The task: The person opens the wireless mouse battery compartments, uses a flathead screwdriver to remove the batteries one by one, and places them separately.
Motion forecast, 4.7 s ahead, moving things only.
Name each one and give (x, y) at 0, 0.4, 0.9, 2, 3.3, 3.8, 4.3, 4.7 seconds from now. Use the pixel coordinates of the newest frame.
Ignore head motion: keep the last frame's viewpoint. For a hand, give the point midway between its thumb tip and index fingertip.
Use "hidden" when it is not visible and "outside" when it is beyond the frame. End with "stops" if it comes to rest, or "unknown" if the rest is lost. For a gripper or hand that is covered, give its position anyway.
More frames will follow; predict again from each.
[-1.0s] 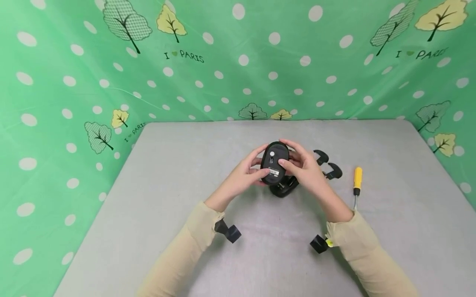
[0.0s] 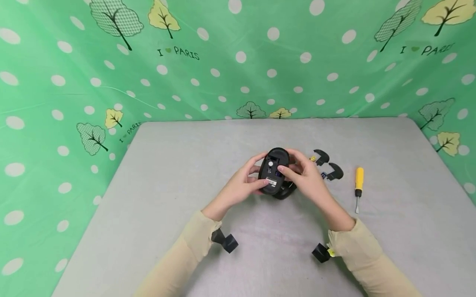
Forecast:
black wireless mouse: (273, 172) (272, 175) (270, 177) (268, 179) (268, 179) (267, 180) (265, 180) (263, 178)
black battery cover: (280, 156) (281, 159) (282, 162) (297, 162) (329, 173) (334, 184) (338, 194) (338, 198)
left hand: (266, 167) (265, 170) (263, 173) (261, 175) (260, 175) (260, 176) (257, 175) (256, 172)
right hand: (278, 158) (281, 158) (287, 159) (304, 160) (334, 173) (340, 181) (343, 192) (342, 189)

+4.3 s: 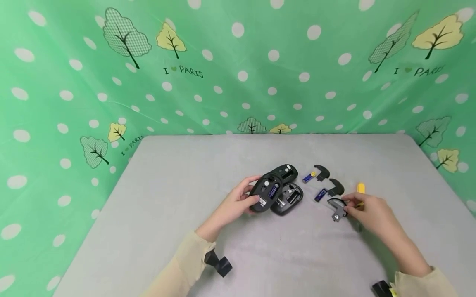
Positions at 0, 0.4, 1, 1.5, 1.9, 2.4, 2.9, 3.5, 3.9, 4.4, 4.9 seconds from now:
yellow-handled screwdriver: (361, 196) (361, 196) (361, 196) (361, 196) (361, 196) (361, 196) (361, 205) (367, 208) (361, 201) (350, 193) hidden
blue battery: (274, 191) (271, 191) (273, 194) (273, 194) (273, 193) (272, 192) (273, 193) (277, 197) stops
left hand: (258, 188) (257, 185) (266, 193) (266, 193) (266, 193) (265, 193) (264, 193) (265, 195) stops
right hand: (344, 206) (343, 202) (320, 194) (315, 193) (329, 188) (348, 185) (359, 190) (366, 193) (360, 184) (350, 180) (340, 179)

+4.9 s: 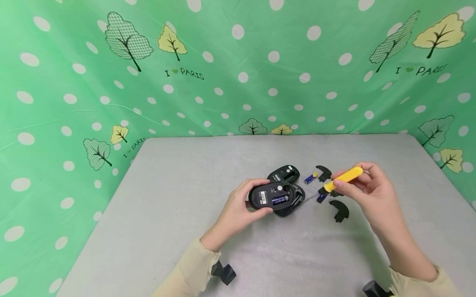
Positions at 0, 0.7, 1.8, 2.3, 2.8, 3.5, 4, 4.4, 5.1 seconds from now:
yellow-handled screwdriver: (332, 186) (313, 192) (315, 187) (320, 184) (316, 186) (318, 183) (318, 182) (321, 182) (338, 185)
right hand: (342, 179) (317, 188) (322, 187) (328, 180) (317, 185) (326, 177) (324, 178) (332, 172) (355, 174)

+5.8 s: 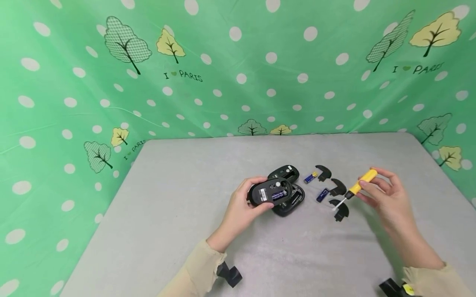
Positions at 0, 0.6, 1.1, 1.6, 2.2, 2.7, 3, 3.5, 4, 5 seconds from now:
yellow-handled screwdriver: (354, 191) (364, 195) (365, 204) (364, 210) (365, 212) (375, 212) stops
right hand: (367, 177) (376, 180) (368, 187) (370, 193) (366, 194) (348, 190) (333, 188) (312, 191) (297, 195) (287, 195)

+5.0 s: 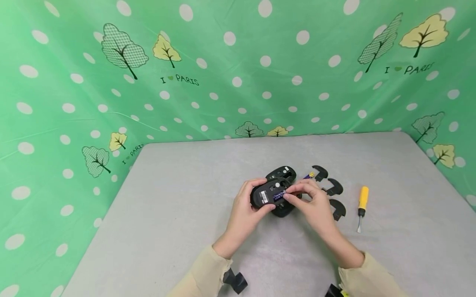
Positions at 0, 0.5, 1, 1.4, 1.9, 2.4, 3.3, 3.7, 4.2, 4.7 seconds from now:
blue battery: (280, 196) (279, 195) (280, 195) (282, 194) (291, 192) (304, 194) (314, 204) (317, 210) (322, 215) (324, 216)
left hand: (269, 193) (267, 193) (269, 193) (269, 193) (268, 194) (268, 194) (270, 196) (270, 196) (273, 199) (276, 201)
right hand: (284, 195) (283, 194) (287, 190) (291, 189) (300, 188) (311, 189) (319, 197) (320, 202) (325, 208) (327, 209)

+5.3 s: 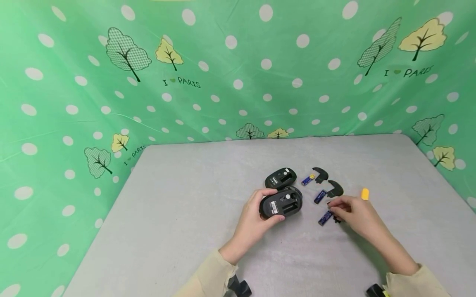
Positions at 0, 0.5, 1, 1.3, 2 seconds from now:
black wireless mouse: (281, 205) (285, 210) (292, 216) (296, 220) (298, 228)
left hand: (279, 206) (283, 210) (289, 218) (293, 221) (297, 230)

